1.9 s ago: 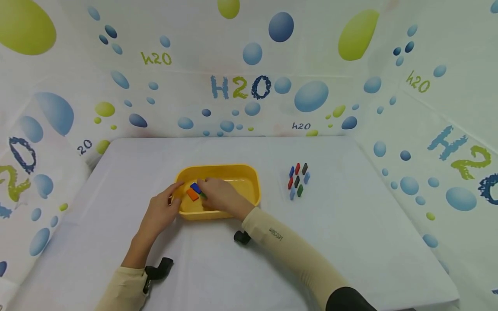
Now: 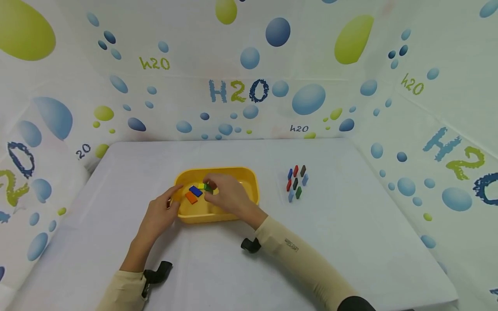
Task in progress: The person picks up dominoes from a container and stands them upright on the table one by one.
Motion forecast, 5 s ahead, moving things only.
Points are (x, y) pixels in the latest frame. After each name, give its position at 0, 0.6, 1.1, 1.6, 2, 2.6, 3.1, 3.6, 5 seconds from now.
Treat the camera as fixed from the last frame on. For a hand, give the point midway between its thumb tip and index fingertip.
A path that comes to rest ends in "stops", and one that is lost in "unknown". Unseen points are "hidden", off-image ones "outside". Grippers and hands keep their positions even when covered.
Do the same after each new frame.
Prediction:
green domino: (209, 187) (217, 183) (233, 178) (249, 175) (261, 173) (278, 174) (289, 173) (298, 176) (309, 184)
right hand: (199, 190) (208, 185) (224, 181) (241, 175) (252, 174) (270, 174) (282, 174) (290, 175) (302, 185)

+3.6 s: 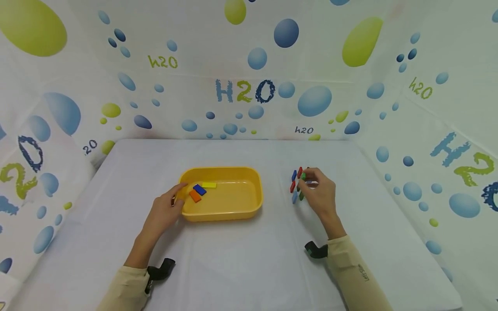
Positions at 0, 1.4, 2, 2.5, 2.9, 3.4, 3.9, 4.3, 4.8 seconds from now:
green domino: (303, 177) (313, 186) (313, 189) stops
right hand: (295, 176) (306, 186) (306, 189) (306, 190) (310, 184) (289, 172) (248, 172) (226, 175) (210, 180)

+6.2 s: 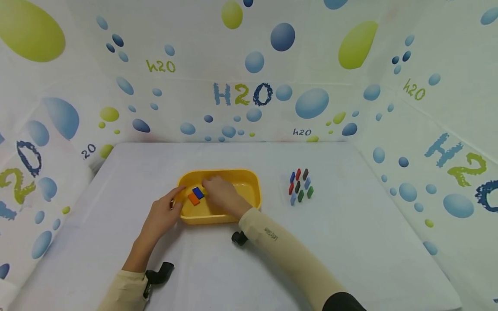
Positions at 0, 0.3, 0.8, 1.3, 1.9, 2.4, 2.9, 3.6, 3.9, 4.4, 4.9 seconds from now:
yellow domino: (204, 187) (202, 188) (202, 188) (204, 188) (209, 183) (220, 180) (234, 181) (254, 180) (267, 177) (286, 173) (307, 170)
right hand: (200, 192) (200, 193) (201, 193) (200, 193) (202, 187) (213, 184) (226, 185) (246, 183) (259, 179) (278, 175) (299, 171)

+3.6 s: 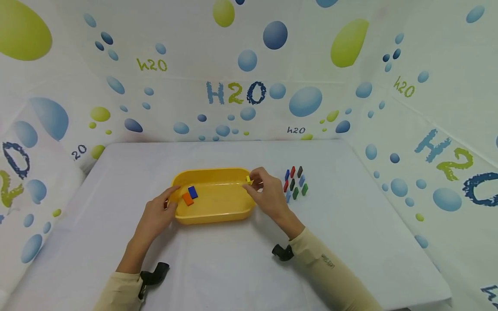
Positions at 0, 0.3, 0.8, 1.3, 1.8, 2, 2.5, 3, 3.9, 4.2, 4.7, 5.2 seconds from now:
yellow domino: (248, 179) (261, 176) (280, 171) (300, 168) (312, 169) (313, 170) (314, 171) (311, 175) (309, 176) stops
right hand: (241, 182) (253, 177) (273, 173) (293, 169) (304, 169) (306, 171) (307, 172) (304, 175) (303, 177) (304, 177) (307, 172) (305, 163)

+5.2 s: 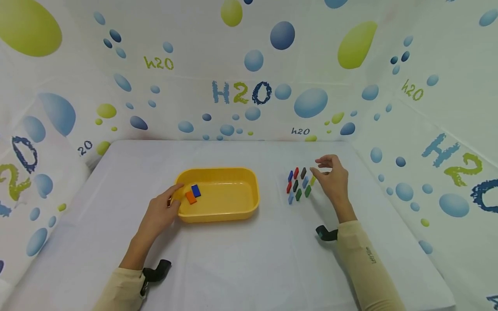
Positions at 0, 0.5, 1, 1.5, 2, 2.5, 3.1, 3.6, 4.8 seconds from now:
right hand: (310, 164) (293, 160) (271, 164) (250, 170) (230, 178) (206, 182) (191, 185) (187, 187) (191, 193)

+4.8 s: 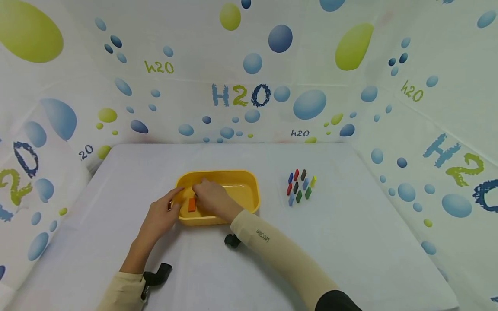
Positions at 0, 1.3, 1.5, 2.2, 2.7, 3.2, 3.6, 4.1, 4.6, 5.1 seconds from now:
dark blue domino: (197, 195) (203, 189) (204, 186) (216, 179) (229, 176) (237, 174) (251, 173) (273, 173) (288, 175) (301, 174)
right hand: (192, 195) (193, 192) (195, 189) (206, 181) (220, 177) (229, 176) (242, 173) (264, 174) (280, 174) (291, 174)

